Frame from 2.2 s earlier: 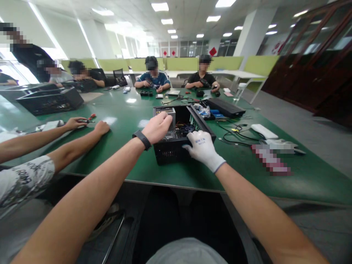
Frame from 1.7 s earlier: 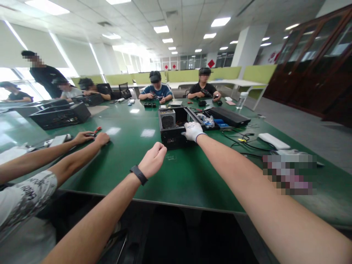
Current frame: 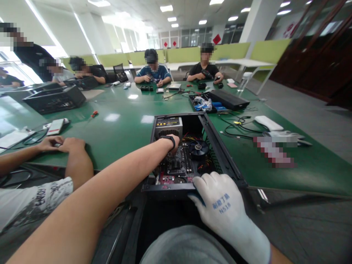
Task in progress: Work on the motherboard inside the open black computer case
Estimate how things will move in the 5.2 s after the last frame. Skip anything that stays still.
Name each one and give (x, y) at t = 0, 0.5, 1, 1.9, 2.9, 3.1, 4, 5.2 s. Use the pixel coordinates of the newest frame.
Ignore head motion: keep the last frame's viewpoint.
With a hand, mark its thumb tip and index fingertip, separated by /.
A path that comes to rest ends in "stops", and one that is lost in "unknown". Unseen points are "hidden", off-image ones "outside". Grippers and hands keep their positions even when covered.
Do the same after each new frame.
open black computer case: (187, 155) (187, 154) (188, 153) (188, 153) (188, 153) (188, 153) (188, 153) (176, 114)
left hand: (171, 158)/(175, 151) (173, 161)/(175, 151) (176, 159)/(175, 151) (174, 159)/(174, 149) (172, 159)/(173, 150) (173, 159)/(174, 150) (178, 157)/(175, 151) (160, 130)/(159, 137)
right hand: (194, 193)/(197, 187) (194, 194)/(197, 187) (194, 193)/(197, 187) (195, 193)/(197, 186) (195, 194)/(197, 186) (194, 194)/(197, 186) (195, 194)/(197, 185) (180, 122)/(183, 116)

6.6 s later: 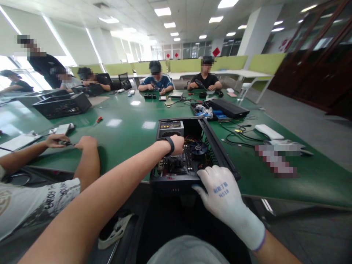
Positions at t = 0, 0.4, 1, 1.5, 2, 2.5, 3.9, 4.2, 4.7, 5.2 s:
open black computer case: (188, 155) (191, 162) (192, 162) (191, 162) (191, 162) (191, 162) (190, 163) (190, 163) (190, 163) (192, 161)
left hand: (182, 150)/(181, 146) (178, 166)/(179, 156) (180, 166)/(178, 157) (178, 167)/(178, 157) (177, 166)/(178, 156) (177, 165)/(177, 158) (175, 166)/(177, 158) (174, 166)/(177, 159) (178, 166)/(178, 158) (179, 168)/(178, 158)
right hand: (197, 184)/(200, 178) (202, 202)/(204, 195) (201, 202)/(205, 195) (201, 202)/(205, 195) (201, 204)/(205, 195) (201, 205)/(203, 194) (268, 140)/(283, 142) (265, 133)/(276, 134) (209, 215)/(203, 188) (196, 204)/(203, 195)

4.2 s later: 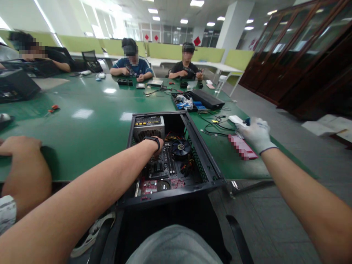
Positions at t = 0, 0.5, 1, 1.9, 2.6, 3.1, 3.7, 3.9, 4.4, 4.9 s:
open black computer case: (168, 158) (168, 158) (170, 154) (170, 155) (170, 154) (170, 155) (160, 115) (158, 111) (164, 124) (169, 155)
left hand: (153, 160)/(157, 152) (158, 159)/(158, 151) (158, 162)/(158, 151) (158, 161)/(156, 149) (168, 155)/(160, 149) unknown
right hand: (238, 123)/(246, 124) (186, 210)/(181, 182) (174, 199)/(181, 188) (171, 198)/(183, 189) (172, 197)/(182, 188) (175, 192)/(181, 187) (160, 122)/(165, 116) (160, 116)/(163, 110) (161, 135)/(168, 130) (176, 193)/(179, 185)

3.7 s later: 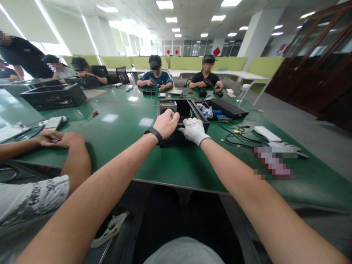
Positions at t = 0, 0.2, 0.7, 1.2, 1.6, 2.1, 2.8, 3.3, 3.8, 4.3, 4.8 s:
open black computer case: (180, 123) (179, 119) (184, 132) (191, 162) (191, 164) (191, 163) (192, 162) (191, 163) (191, 163) (191, 162) (187, 149)
left hand: (178, 114)/(175, 120) (174, 117)/(171, 122) (175, 122)/(171, 115) (178, 160)/(180, 153) (174, 169)/(174, 159) (173, 169)/(175, 158) (173, 167)/(174, 159) (173, 168)/(175, 158) (174, 169)/(175, 161) (181, 165)/(178, 159) (184, 125)/(181, 131)
right hand: (181, 130)/(186, 124) (181, 124)/(184, 119) (183, 142)/(188, 138) (197, 201)/(201, 194) (198, 208)/(203, 203) (198, 208)/(203, 202) (198, 208)/(202, 202) (199, 209)/(203, 202) (198, 209)/(202, 201) (199, 208)/(203, 202) (191, 174)/(196, 168)

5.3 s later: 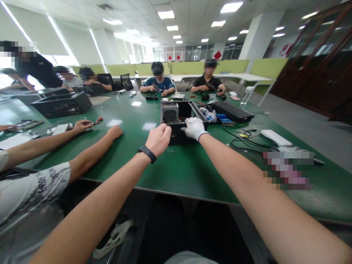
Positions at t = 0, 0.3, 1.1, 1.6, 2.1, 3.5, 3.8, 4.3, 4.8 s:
open black computer case: (181, 122) (181, 121) (194, 163) (196, 172) stops
left hand: (169, 127)/(166, 136) (164, 131)/(163, 139) (186, 158)/(186, 155) (176, 173)/(179, 162) (178, 174)/(178, 162) (178, 174)/(178, 162) (178, 176)/(179, 164) (180, 176)/(179, 165) (180, 174)/(179, 167)
right hand: (183, 128)/(187, 123) (183, 128)/(186, 122) (203, 198)/(204, 188) (209, 219)/(210, 210) stops

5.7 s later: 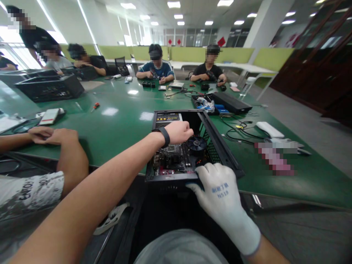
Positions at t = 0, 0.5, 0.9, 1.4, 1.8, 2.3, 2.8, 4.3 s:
open black computer case: (188, 150) (177, 112) (179, 111) (186, 141) (189, 157) stops
left hand: (191, 131)/(186, 134) (171, 116)/(166, 126) (163, 121)/(162, 123) (178, 136)/(178, 131) (175, 158)/(176, 151) (170, 161)/(173, 152) stops
right hand: (191, 181)/(199, 176) (178, 119)/(183, 113) (179, 119)/(182, 114) (186, 161)/(192, 153) (194, 199)/(198, 190) stops

